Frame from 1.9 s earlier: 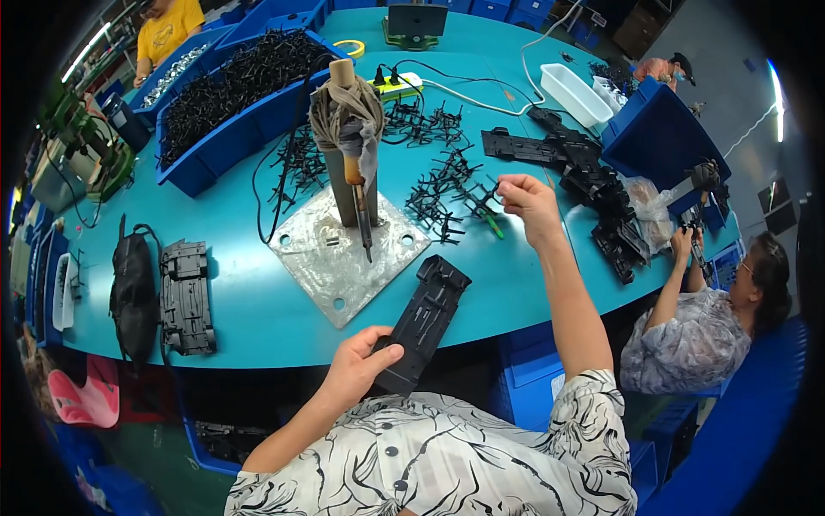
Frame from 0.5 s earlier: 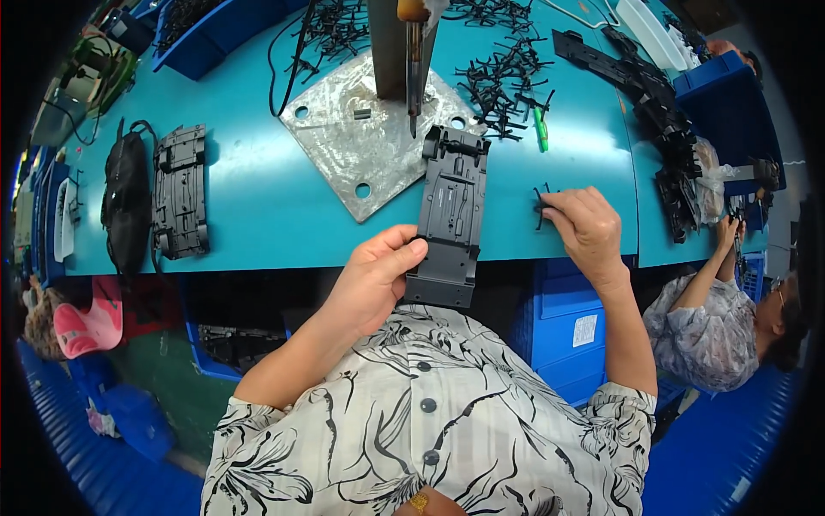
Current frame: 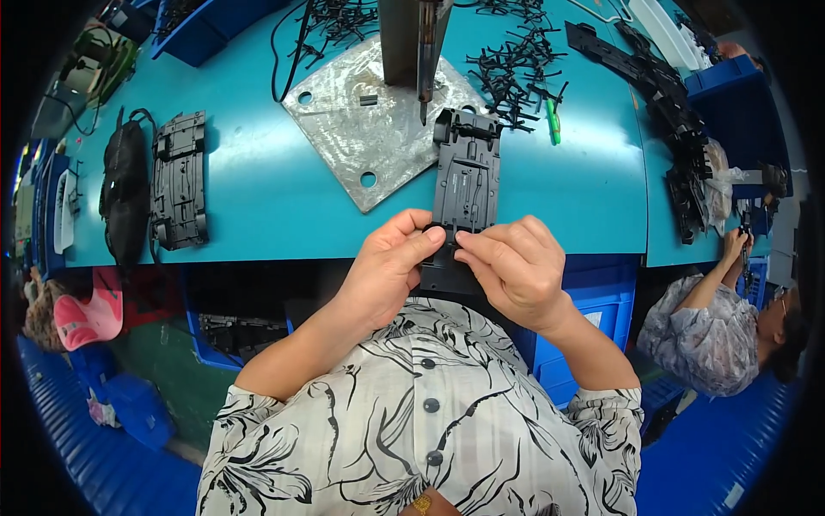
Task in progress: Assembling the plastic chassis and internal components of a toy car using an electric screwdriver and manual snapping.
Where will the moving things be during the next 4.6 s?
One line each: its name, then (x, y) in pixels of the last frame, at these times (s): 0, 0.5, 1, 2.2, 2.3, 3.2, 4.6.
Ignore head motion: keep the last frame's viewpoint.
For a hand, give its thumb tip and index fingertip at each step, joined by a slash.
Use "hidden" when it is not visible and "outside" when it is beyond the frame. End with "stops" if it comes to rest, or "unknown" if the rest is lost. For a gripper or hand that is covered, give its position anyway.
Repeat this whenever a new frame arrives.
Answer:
black toy car chassis: (462, 203) (466, 208) (493, 205) (528, 211) (531, 211) (514, 220) (465, 151)
small black plastic axle piece: (454, 237) (449, 254) hidden hidden hidden hidden hidden
left hand: (439, 226)/(443, 222) (444, 234)/(442, 235) (460, 251)/(457, 245) (475, 258)/(476, 240) (477, 257)/(478, 237) (442, 231)/(449, 205) (391, 143)/(404, 150)
right hand: (468, 253)/(472, 240) (458, 267)/(459, 253) (502, 274)/(519, 265) (508, 249)/(517, 229) (516, 247)/(525, 229) (514, 243)/(491, 235) (476, 160)/(443, 160)

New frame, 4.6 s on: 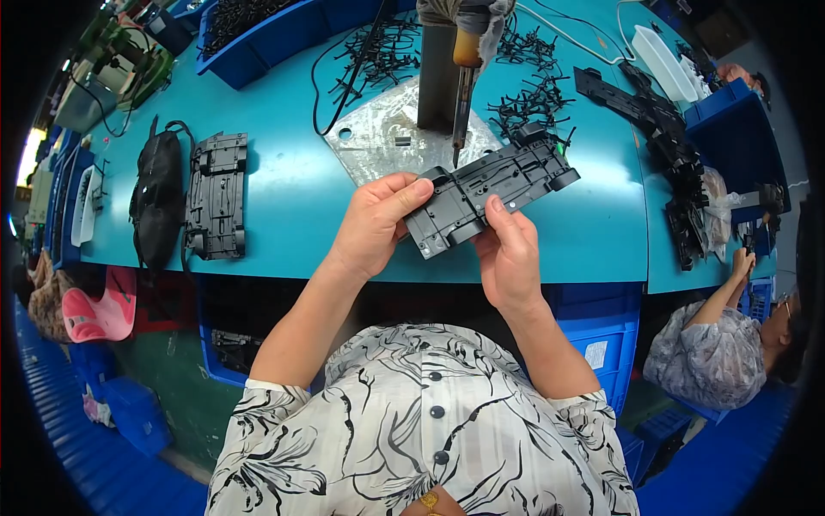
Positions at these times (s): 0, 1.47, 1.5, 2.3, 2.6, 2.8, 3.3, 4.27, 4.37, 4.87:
black toy car chassis: (487, 191) (483, 180) (483, 180) (481, 181) (482, 181) (483, 181) (481, 179) (480, 181) stops
left hand: (425, 181)/(435, 188) (420, 164)/(430, 177) stops
right hand: (497, 198)/(469, 198) (494, 187)/(462, 192) (494, 187)/(462, 191) (494, 184)/(462, 188) (496, 183)/(464, 185) (496, 184)/(464, 185) (496, 182)/(463, 187) (496, 183)/(463, 185) (499, 183)/(462, 185) (498, 189)/(466, 188)

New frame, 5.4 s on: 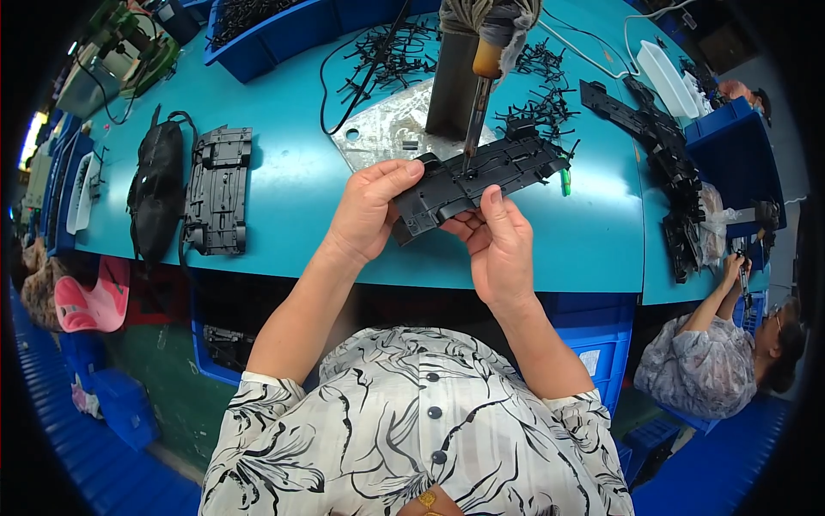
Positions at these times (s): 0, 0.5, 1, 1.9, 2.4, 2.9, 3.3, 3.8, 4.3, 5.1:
black toy car chassis: (477, 181) (476, 179) (477, 177) (478, 177) (478, 176) (478, 176) (479, 176) (478, 178) (473, 172) (514, 230)
right hand: (501, 186)/(468, 189) (498, 184)/(466, 187) (496, 182)/(466, 185) (493, 180)/(465, 184) (495, 180)/(466, 185) (494, 177)/(464, 183) (495, 176)/(464, 185) (496, 176)/(464, 185) (492, 181)/(466, 185) (526, 247)/(516, 246)

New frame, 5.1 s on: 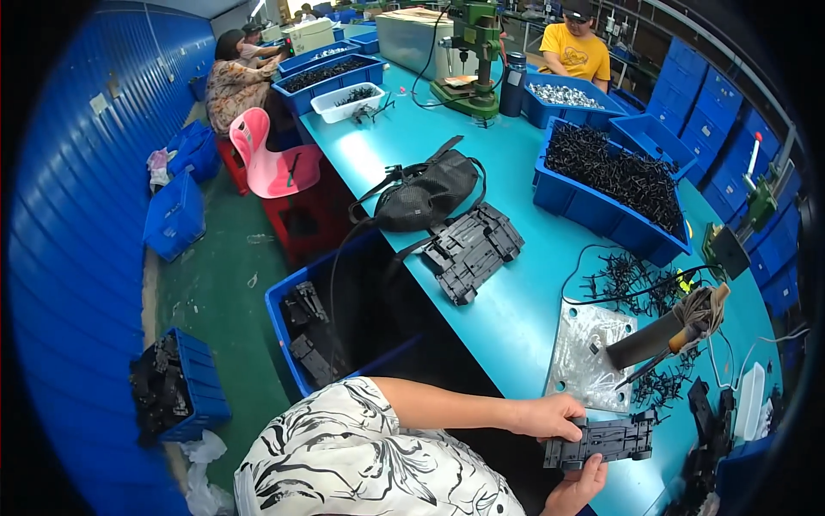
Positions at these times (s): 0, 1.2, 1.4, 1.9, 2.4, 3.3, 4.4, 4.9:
black toy car chassis: (598, 441) (597, 425) (596, 422) (608, 399) (615, 391) (619, 385) stops
left hand: (574, 441)/(575, 440) (578, 401)/(569, 417) (580, 395)/(571, 410) (595, 371)/(587, 382) (603, 357)/(596, 370) (606, 350)/(602, 365) stops
right hand: (593, 456)/(586, 453) (566, 446)/(566, 440) (570, 440)/(566, 436) (582, 411)/(579, 410) (593, 398)/(591, 399) (599, 387)/(596, 391) stops

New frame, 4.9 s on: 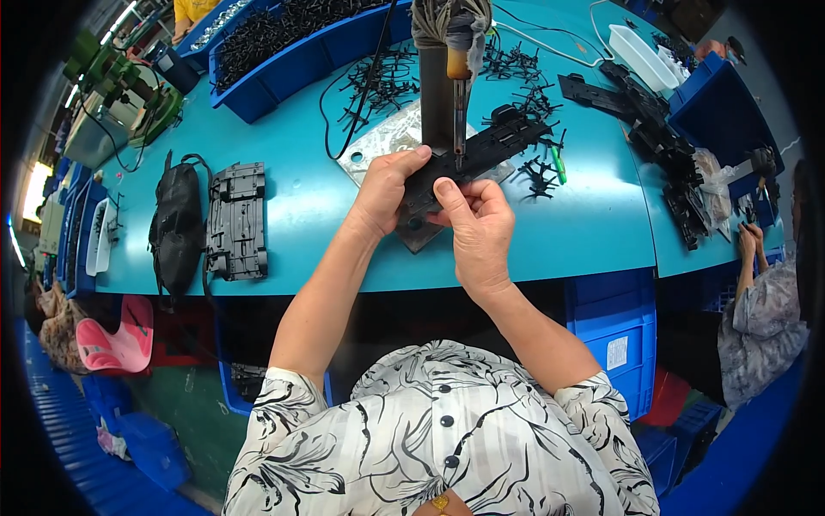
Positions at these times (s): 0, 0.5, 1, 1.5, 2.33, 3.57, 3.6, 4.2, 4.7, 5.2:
black toy car chassis: (469, 159) (469, 158) (470, 160) (467, 159) (499, 215) (466, 338) (467, 339) (461, 345) (455, 343) (454, 350)
left hand: (423, 146)/(439, 162) (424, 149)/(438, 164) (422, 148)/(439, 163) (420, 148)/(438, 162) (442, 214)/(457, 223) (470, 310)/(464, 263) (470, 314)/(463, 268) (455, 322)/(449, 298) (444, 307)/(441, 300) (440, 313)/(438, 310)
right hand: (446, 183)/(451, 189) (445, 183)/(450, 188) (447, 187)/(452, 192) (444, 182)/(449, 188) (473, 273)/(480, 264) (509, 292)/(507, 275) (507, 296)/(504, 280) (491, 310)/(488, 315) (481, 308)/(480, 318) (477, 328)/(474, 325)

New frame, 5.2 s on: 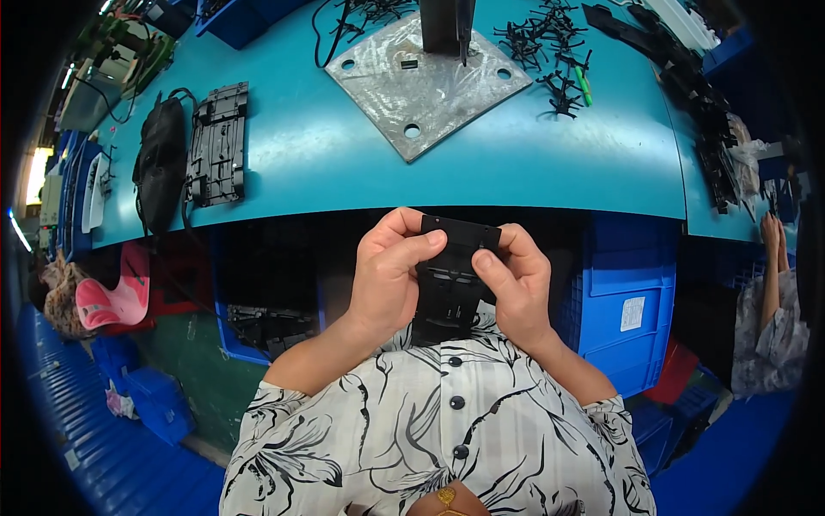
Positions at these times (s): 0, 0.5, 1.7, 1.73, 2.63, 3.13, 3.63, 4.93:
black toy car chassis: (451, 280) (455, 270) (468, 269) (470, 266) (478, 272) (480, 266) (476, 270) (436, 240)
left hand: (436, 231)/(435, 229) (451, 233)/(450, 223) (453, 220)/(449, 219) (453, 220)/(447, 220) (465, 228)/(465, 224) (470, 224)/(462, 210) (467, 231)/(460, 229) (442, 197)/(429, 193)
right hand: (481, 255)/(478, 251) (493, 235)/(486, 235) (495, 233)/(507, 222) (493, 234)/(503, 227) (502, 240)/(504, 237) (503, 232)/(503, 227) (502, 230)/(503, 227) (443, 240)/(444, 204)

